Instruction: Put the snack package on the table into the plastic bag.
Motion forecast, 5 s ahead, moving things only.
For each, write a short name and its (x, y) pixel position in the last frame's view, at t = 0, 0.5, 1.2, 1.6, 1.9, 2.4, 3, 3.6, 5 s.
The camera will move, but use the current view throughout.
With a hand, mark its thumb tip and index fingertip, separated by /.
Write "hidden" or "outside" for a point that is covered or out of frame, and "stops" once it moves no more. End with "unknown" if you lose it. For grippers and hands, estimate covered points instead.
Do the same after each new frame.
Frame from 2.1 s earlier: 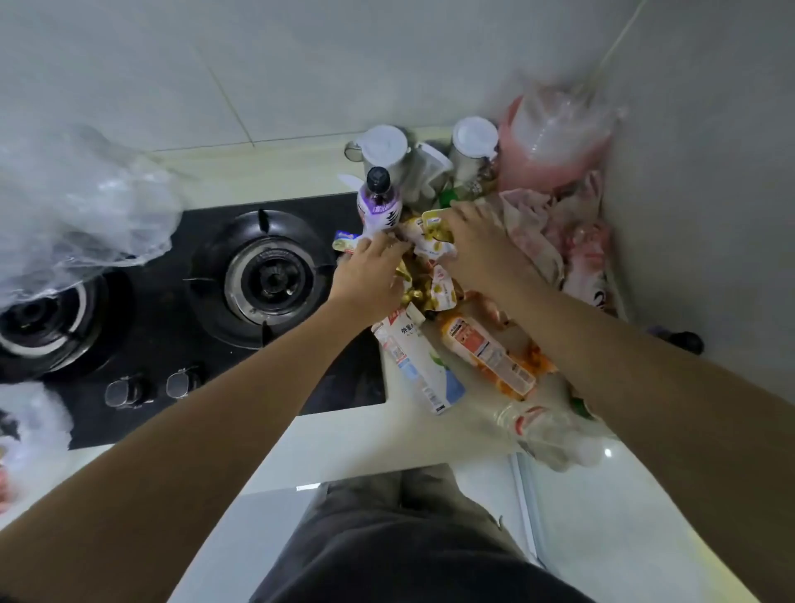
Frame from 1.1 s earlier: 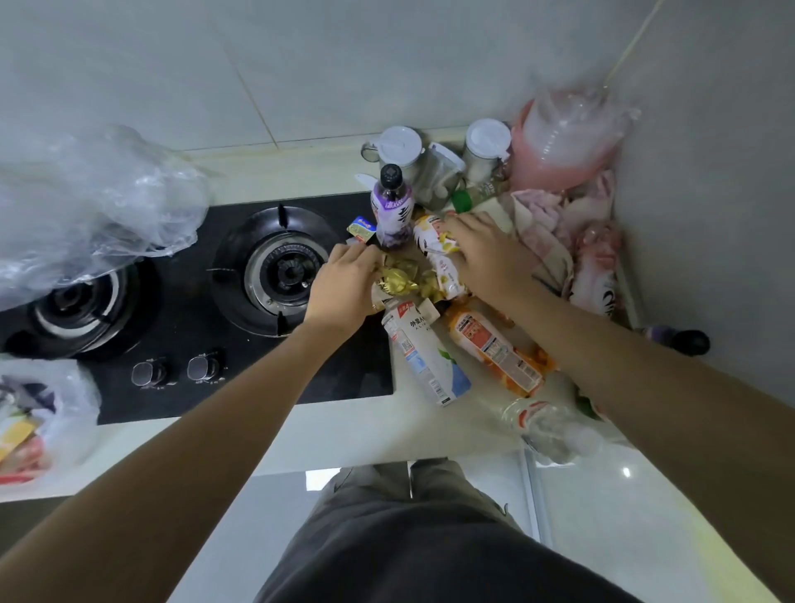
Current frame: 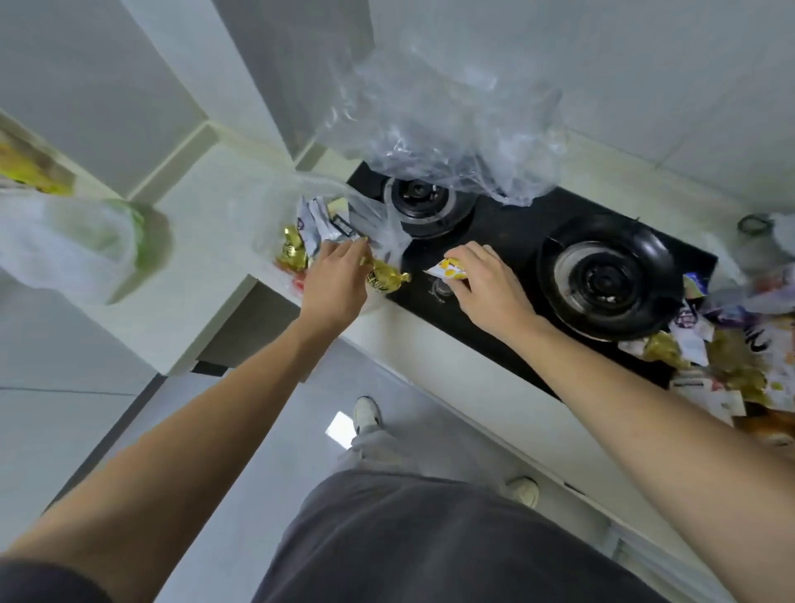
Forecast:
gold foil snack wrapper: (386, 277) (312, 217) (329, 229) (301, 223) stops
yellow and white snack packet: (447, 269) (348, 227) (354, 224) (361, 220) stops
small yellow snack packet: hidden hidden hidden hidden hidden (722, 373) (754, 355) (735, 364) (448, 333)
small snack cup with orange lid: outside outside outside outside outside outside outside outside (519, 328)
left hand: (365, 264)/(363, 264) (270, 194)/(273, 193) (307, 229)/(304, 212) (407, 252)/(405, 228) (545, 326)/(542, 292) (713, 391)/(707, 356) (748, 361)/(744, 335) (728, 371)/(722, 343) (441, 343)/(425, 327)
right hand: (452, 281)/(451, 260) (342, 230)/(336, 210) (339, 239)/(351, 214) (449, 265)/(471, 234) (600, 356)/(629, 323) (768, 421)/outside outside outside (513, 357)/(527, 322)

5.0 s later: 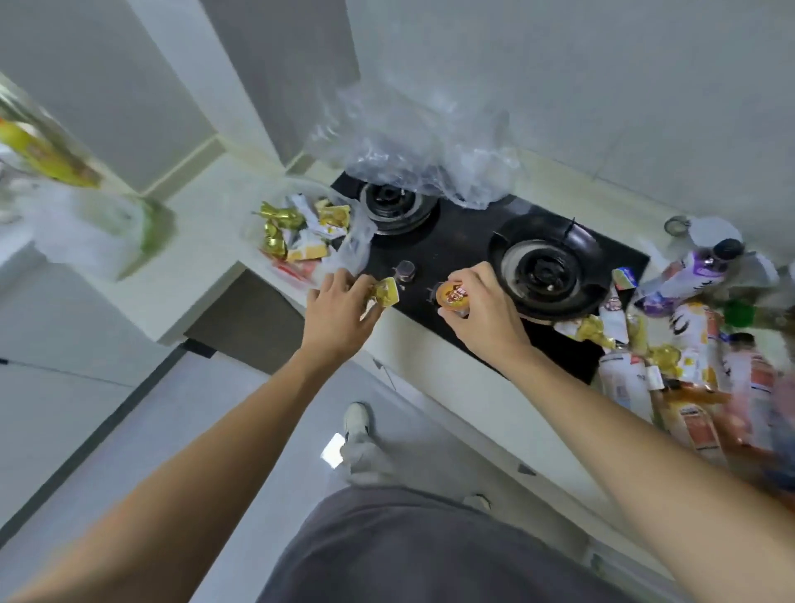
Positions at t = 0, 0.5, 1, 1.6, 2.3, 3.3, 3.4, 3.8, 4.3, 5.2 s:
small yellow snack packet: (386, 292) (272, 223) (284, 195) hidden hidden hidden hidden hidden hidden hidden
small snack cup with orange lid: (452, 296) (322, 225) (326, 210) (325, 203) stops
long white snack packet: (614, 317) (614, 317) (614, 317) (614, 317) (614, 317) (616, 305) (614, 308) (618, 314) (624, 315) (326, 228)
yellow and white snack packet: (671, 362) (671, 362) (671, 362) (671, 362) hidden (647, 338) (644, 339) (650, 338) (668, 332) (374, 243)
left hand: (380, 301)/(370, 290) (265, 233)/(257, 228) (287, 214)/(280, 199) (332, 237)/(324, 219) (558, 343)/(556, 312) (603, 328)/(645, 317) (603, 328)/(640, 319) (608, 327)/(641, 322) (615, 325)/(648, 319) (282, 263)/(309, 241)
right hand: (441, 316)/(452, 286) (305, 234)/(313, 213) (308, 222)/(318, 199) (350, 241)/(363, 217) (605, 355)/(631, 335) (656, 376)/(661, 351) (655, 377)/(656, 350) (674, 375)/(676, 354) (674, 341)/(681, 311) (361, 247)/(371, 223)

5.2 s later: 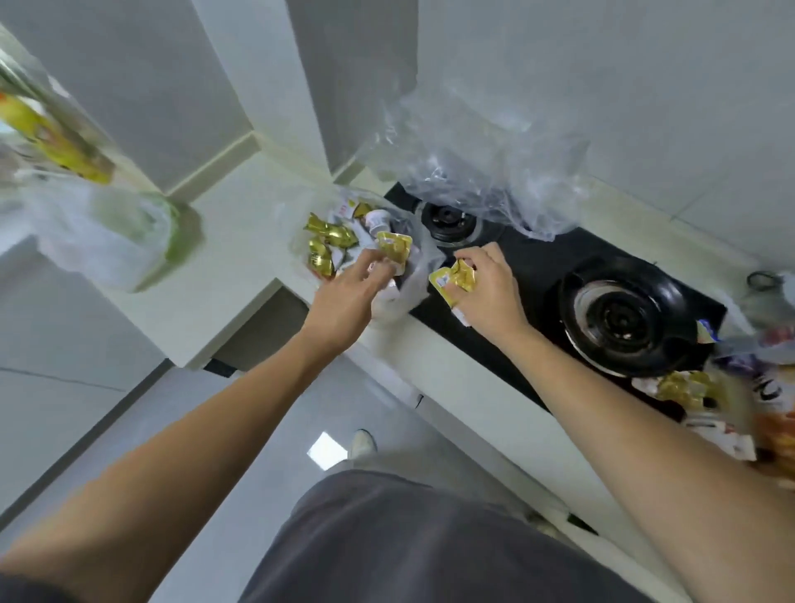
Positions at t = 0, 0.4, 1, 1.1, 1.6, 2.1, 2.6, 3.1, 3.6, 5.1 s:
long white snack packet: (390, 255) (359, 244) (366, 241) (355, 245) (355, 245) (355, 245) hidden hidden hidden hidden
yellow and white snack packet: (453, 281) (385, 241) (404, 259) (404, 259) (404, 259) (404, 259) (404, 259) (404, 259) (404, 259) hidden
gold snack packet: (677, 387) (677, 387) (677, 387) (677, 387) (677, 387) (677, 387) (696, 393) (687, 397) (673, 408) (354, 225)
small white snack packet: hidden hidden hidden hidden hidden hidden (737, 441) (730, 439) (756, 423) (389, 239)
left hand: (352, 300)/(386, 277) (323, 257)/(344, 242) (369, 266)/(374, 241) (391, 272)/(397, 248) (560, 387)/(561, 351) (677, 439)/(684, 404) (687, 410)/(708, 384) (681, 412)/(693, 384) (689, 432)/(679, 396) (349, 241)/(341, 220)
right hand: (444, 287)/(455, 260) (376, 246)/(388, 223) (411, 260)/(422, 238) (434, 274)/(447, 251) (624, 415)/(644, 390) (756, 463)/(770, 438) (755, 452)/(753, 434) (748, 450)/(741, 436) (771, 443)/(774, 423) (382, 249)/(385, 231)

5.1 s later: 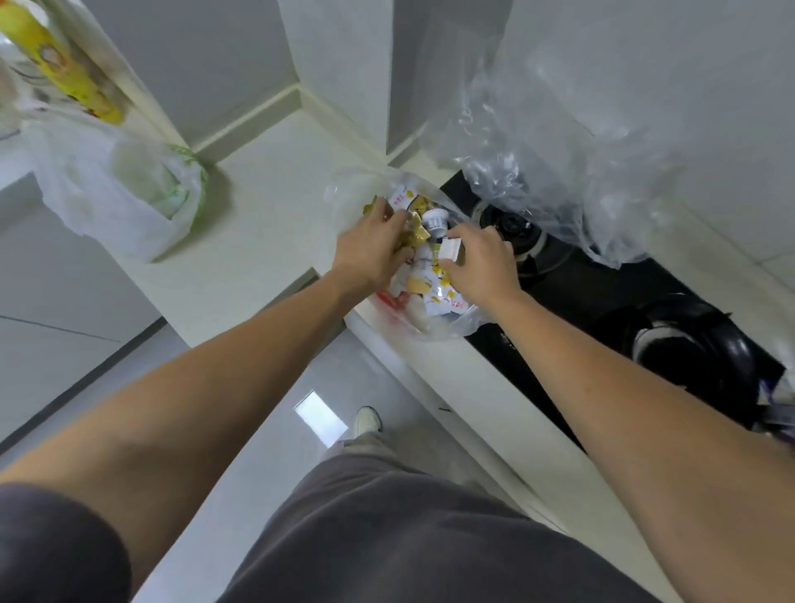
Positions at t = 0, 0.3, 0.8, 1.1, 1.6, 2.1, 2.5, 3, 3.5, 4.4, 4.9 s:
gold snack packet: (414, 230) (421, 250) (425, 261) (425, 261) hidden hidden hidden hidden hidden hidden hidden
small blue and yellow candy pack: (769, 397) (769, 397) (769, 397) (769, 397) (769, 397) (773, 398) (752, 390) (774, 395) (738, 456) (630, 451) hidden
small blue and yellow candy pack: hidden hidden hidden hidden hidden outside outside outside outside (698, 481) (698, 484)
left hand: (408, 250)/(402, 222) (422, 265)/(424, 237) (568, 375)/(568, 341) (702, 476)/(706, 440) (785, 474)/(789, 446) (783, 418)/(782, 396) (772, 411)/(770, 385) (789, 414)/outside (757, 485)/(765, 459) (642, 475)/(649, 444) (705, 504)/(684, 461)
right hand: (443, 263)/(448, 241) (471, 281)/(480, 262) (611, 405)/(627, 373) (754, 506)/(774, 477) outside outside outside outside outside (701, 484)/(711, 460) (747, 451)/(767, 444)

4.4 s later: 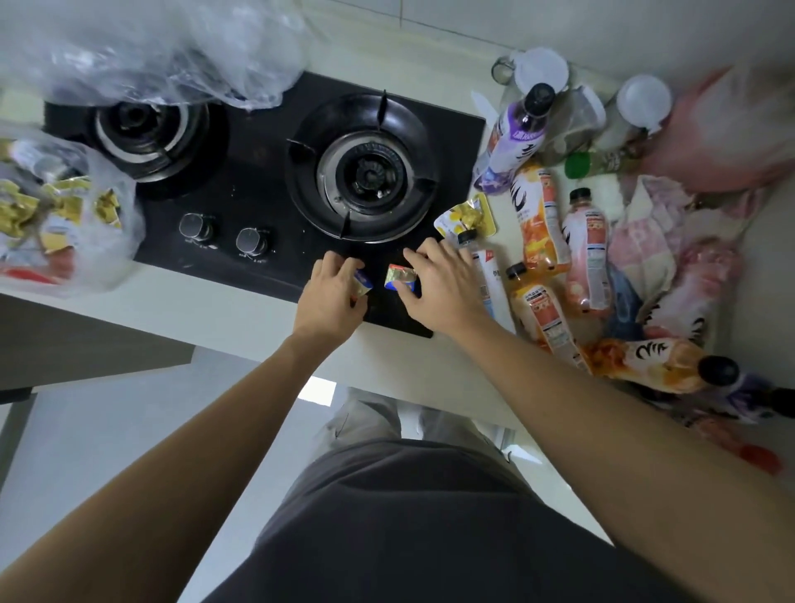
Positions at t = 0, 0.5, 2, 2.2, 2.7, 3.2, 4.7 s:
small blue and yellow candy pack: (360, 283) hidden (362, 278) (356, 273) (249, 284) outside outside
small blue and yellow candy pack: (400, 279) (407, 280) (371, 283) (365, 279) (262, 291) hidden hidden
yellow and white snack pouch: (465, 219) (455, 221) (455, 207) (451, 201) (341, 206) (59, 201) (19, 204)
left hand: (360, 300)/(357, 269) (419, 294)/(395, 266) (362, 297)/(375, 274) (357, 294)/(370, 271) (258, 305)/(267, 281) (18, 263)/(21, 231) outside
right hand: (401, 279)/(415, 251) (449, 224)/(476, 206) (435, 222)/(450, 192) (432, 217)/(448, 182) (322, 231)/(324, 177) (46, 235)/(30, 168) (69, 203)/(64, 219)

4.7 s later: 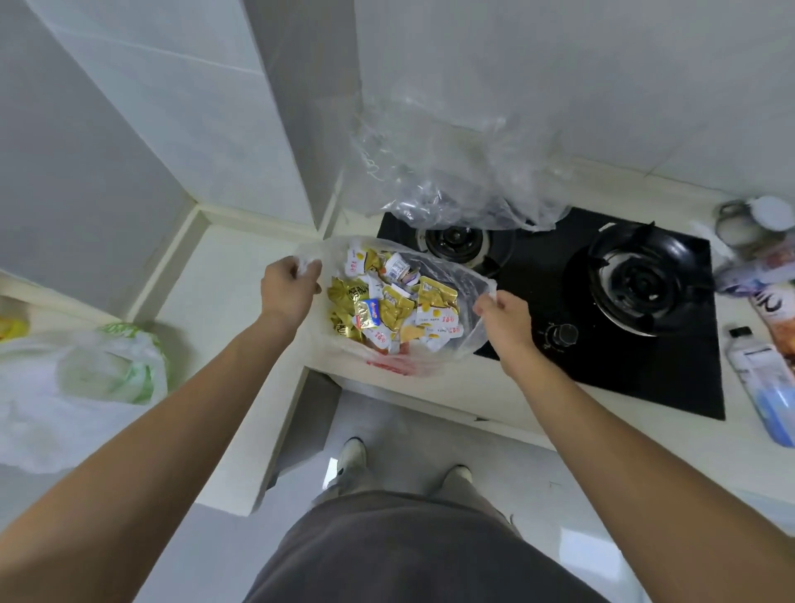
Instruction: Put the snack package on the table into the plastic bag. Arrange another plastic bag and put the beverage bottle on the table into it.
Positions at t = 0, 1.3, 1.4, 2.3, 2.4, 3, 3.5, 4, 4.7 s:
translucent plastic bag with red print: (397, 305) (479, 247) (497, 232) (563, 141) (564, 143) (558, 186) (551, 169) stops
left hand: (315, 266)/(309, 288) outside outside outside outside (626, 28)/(630, 2) (606, 53)/(608, 30) (500, 253)/(486, 208) (33, 467)/(14, 430)
right hand: (483, 305)/(483, 317) outside/(699, 20) outside outside outside (698, 51)/(704, 30) (725, 69)/(729, 46) (559, 254)/(559, 215) (151, 419)/(150, 375)

